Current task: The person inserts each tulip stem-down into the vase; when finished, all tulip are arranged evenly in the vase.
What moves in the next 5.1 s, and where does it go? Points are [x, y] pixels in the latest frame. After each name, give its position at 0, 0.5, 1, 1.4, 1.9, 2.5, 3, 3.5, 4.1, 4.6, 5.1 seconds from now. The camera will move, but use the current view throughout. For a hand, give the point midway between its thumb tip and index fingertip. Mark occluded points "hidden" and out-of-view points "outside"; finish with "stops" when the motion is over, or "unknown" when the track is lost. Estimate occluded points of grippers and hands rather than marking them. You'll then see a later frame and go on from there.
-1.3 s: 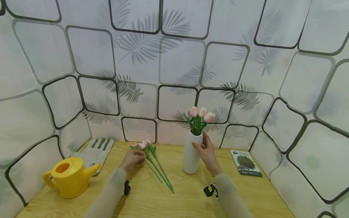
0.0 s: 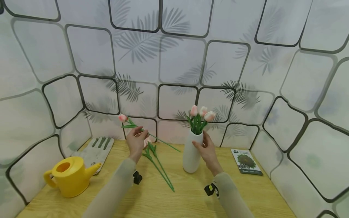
pink tulip: [147, 134] [151, 125] [156, 117] [161, 111] [173, 106] [191, 121] [198, 124] [200, 128] stops
left hand: [146, 128] [149, 119] [155, 112] [162, 106] [176, 105] [191, 120] [196, 126] [199, 131] [199, 133] [193, 131] [181, 138]

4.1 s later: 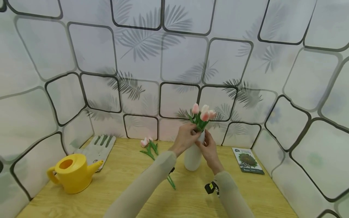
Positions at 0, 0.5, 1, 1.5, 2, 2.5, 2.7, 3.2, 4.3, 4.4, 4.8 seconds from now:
pink and white tulip: [154, 160] [154, 160] [154, 160] [154, 160] [154, 160] [159, 165] [159, 165] [158, 165] [154, 159] [154, 157] [152, 146]
left hand: [200, 131] [195, 129] [183, 136] [170, 142] [161, 146] [155, 155] [155, 157] [153, 159] [151, 152] [151, 149] [150, 140]

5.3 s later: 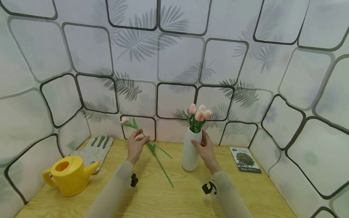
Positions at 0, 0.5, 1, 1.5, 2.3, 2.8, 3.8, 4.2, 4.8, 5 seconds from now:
pink and white tulip: [146, 138] [147, 126] [151, 120] [156, 114] [170, 103] [179, 106] [193, 125] stops
left hand: [146, 132] [150, 123] [152, 116] [158, 109] [175, 104] [181, 107] [192, 123] [193, 125] [182, 132] [176, 139]

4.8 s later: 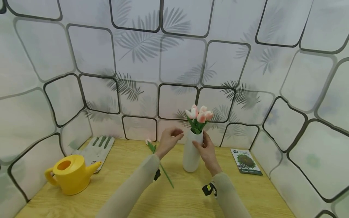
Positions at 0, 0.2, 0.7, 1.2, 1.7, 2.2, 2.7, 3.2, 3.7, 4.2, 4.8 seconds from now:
pale pink tulip: [160, 163] [160, 163] [160, 163] [159, 162] [160, 162] [158, 157] [154, 146] [153, 138] [154, 127] [156, 119] [158, 112]
left hand: [183, 133] [177, 139] [161, 151] [156, 155] [155, 156] [156, 152] [153, 141] [150, 133] [151, 122] [154, 114] [160, 108]

